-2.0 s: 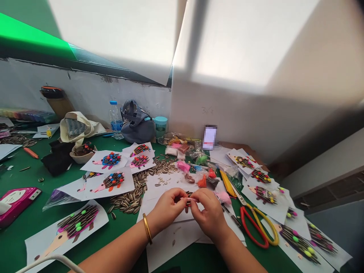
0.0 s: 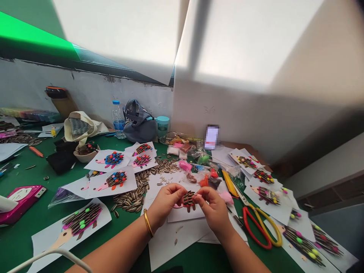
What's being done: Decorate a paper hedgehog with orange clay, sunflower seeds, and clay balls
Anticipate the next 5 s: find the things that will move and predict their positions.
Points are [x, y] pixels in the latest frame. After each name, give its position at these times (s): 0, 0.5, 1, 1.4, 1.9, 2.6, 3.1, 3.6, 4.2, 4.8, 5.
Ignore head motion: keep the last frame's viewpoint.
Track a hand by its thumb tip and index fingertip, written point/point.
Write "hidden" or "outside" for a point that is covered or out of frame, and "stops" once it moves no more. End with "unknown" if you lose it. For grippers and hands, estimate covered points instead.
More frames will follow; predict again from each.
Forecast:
small pink clay ball: [195, 196] [187, 199] [179, 202] [172, 204] [172, 204] [172, 204] [171, 205] [170, 205] [184, 202] [188, 194] [188, 194]
left hand: [187, 189]/[187, 194] [183, 185]/[186, 189] [176, 182]/[179, 181] [176, 182]/[180, 180] [176, 182]/[180, 180] [175, 181]/[177, 180] [175, 181]/[177, 181] [173, 180]/[174, 181] [173, 179]/[173, 181] [166, 177]/[165, 178] [166, 178]/[166, 178]
right hand: [197, 196]/[196, 197] [181, 210]/[176, 205] [171, 225]/[170, 202] [173, 223]/[171, 202] [171, 225]/[170, 201] [169, 226]/[169, 201] [168, 232]/[167, 204] [170, 225]/[169, 204] [188, 204]/[185, 204] [190, 195]/[188, 195] [190, 194]/[188, 195]

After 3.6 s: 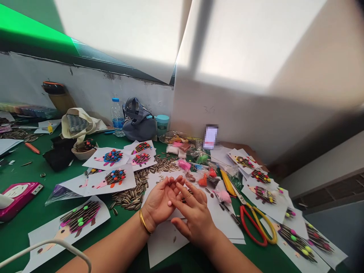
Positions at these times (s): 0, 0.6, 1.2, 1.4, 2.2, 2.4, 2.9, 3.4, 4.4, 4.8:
small pink clay ball: [169, 203] [183, 200] [187, 192] [187, 193] stops
small pink clay ball: hidden hidden hidden hidden hidden hidden hidden hidden [179, 182] [186, 192]
left hand: [172, 179]/[173, 179] [172, 178]/[172, 179] [165, 176]/[165, 176] [165, 176]/[165, 177] [169, 177]/[169, 179] [169, 177]/[170, 179] [169, 177]/[170, 179] [170, 177]/[170, 180] [179, 182]/[179, 181] [187, 190]/[187, 200]
right hand: [169, 222]/[168, 202] [187, 202]/[184, 202] [188, 193]/[187, 193] [188, 193]/[187, 193] [187, 194]/[186, 194] [187, 194]/[186, 194] [187, 194]/[186, 194] [187, 194]/[185, 194] [193, 195]/[188, 189] [189, 200]/[184, 196]

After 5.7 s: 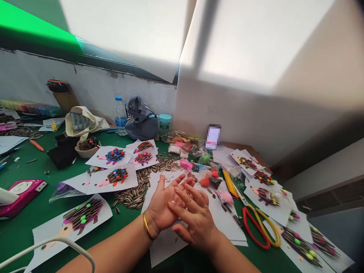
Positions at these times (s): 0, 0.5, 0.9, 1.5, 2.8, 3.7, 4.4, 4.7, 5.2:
small pink clay ball: [173, 202] [176, 200] [173, 203] [175, 205] [200, 192] [198, 194] stops
left hand: [165, 174]/[185, 175] [164, 173]/[184, 174] [164, 173]/[183, 173] [168, 174]/[185, 175] [159, 169]/[174, 169] [160, 170]/[174, 171] stops
right hand: [175, 224]/[172, 201] [177, 217]/[174, 198] [178, 220]/[172, 203] [176, 219]/[172, 202] [201, 193]/[200, 195] [200, 195]/[198, 196] [199, 196]/[196, 196] [199, 197]/[197, 198] [203, 189]/[203, 181]

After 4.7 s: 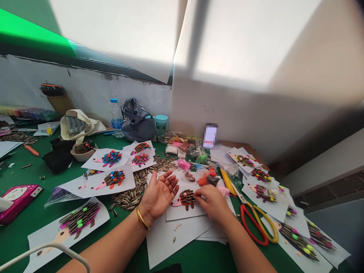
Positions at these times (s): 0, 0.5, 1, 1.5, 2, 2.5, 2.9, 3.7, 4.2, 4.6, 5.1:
small plastic bag of orange clay: [202, 180] [202, 179] [203, 178] [193, 191] [194, 191] [195, 195] [194, 195] [193, 197] [193, 197] stops
left hand: [157, 171]/[170, 171] [159, 171]/[170, 173] [163, 172]/[172, 173] [186, 189]/[185, 183] [186, 189]/[186, 183] [191, 195]/[190, 191] [191, 196]/[190, 193] [190, 197]/[192, 194] [191, 195]/[194, 194] [192, 200]/[194, 203] [190, 199]/[191, 202]
right hand: [196, 196]/[195, 197] [201, 188]/[200, 181] [201, 188]/[200, 181] [195, 197]/[196, 188] [194, 199]/[195, 187] [195, 195]/[192, 194] [199, 193]/[197, 191] [196, 195]/[194, 193] [197, 191]/[194, 195] [193, 196]/[194, 197] [193, 196]/[195, 195]

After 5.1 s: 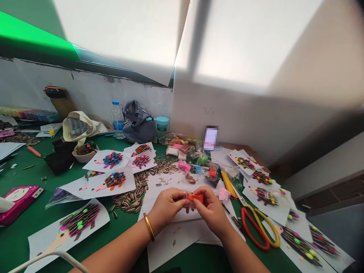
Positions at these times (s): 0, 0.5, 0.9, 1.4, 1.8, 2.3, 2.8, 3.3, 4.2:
small plastic bag of orange clay: [196, 199] [197, 198] [195, 199] [195, 200] [193, 197] [196, 196] [203, 186] [204, 184] [203, 182]
lump of orange clay: hidden hidden hidden hidden [181, 191] [181, 186] [180, 184] [182, 188] hidden
left hand: [191, 201]/[192, 205] [190, 199]/[189, 206] [189, 201]/[192, 201] [189, 202]/[189, 203] [184, 193]/[185, 194] [184, 188]/[182, 184] [183, 186]/[182, 181] [182, 185]/[185, 188] [158, 176]/[180, 175]
right hand: [194, 199]/[195, 197] [195, 197]/[195, 198] [192, 199]/[193, 200] [193, 198]/[193, 200] [200, 191]/[199, 193] [203, 190]/[199, 191] [206, 187]/[206, 183] [208, 187]/[207, 180] [163, 244]/[160, 208]

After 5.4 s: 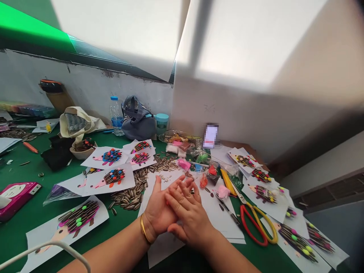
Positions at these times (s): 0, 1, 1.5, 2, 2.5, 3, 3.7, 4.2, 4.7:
lump of orange clay: hidden [189, 197] [189, 198] [188, 195] [189, 192] [188, 194] [186, 192] [183, 190] [178, 182]
left hand: [160, 172]/[183, 174] [193, 195]/[192, 200] [191, 193]/[192, 202] [192, 193]/[190, 202] [190, 189]/[189, 198] [190, 190]/[188, 188] [186, 186]/[188, 189] [174, 179]/[187, 183] [161, 175]/[183, 177]
right hand: [169, 231]/[166, 198] [191, 198]/[190, 192] [192, 199]/[188, 195] [191, 198]/[187, 194] [195, 196]/[191, 193] [193, 196]/[189, 193] [196, 194]/[194, 187] [179, 208]/[171, 203] [167, 232]/[169, 197]

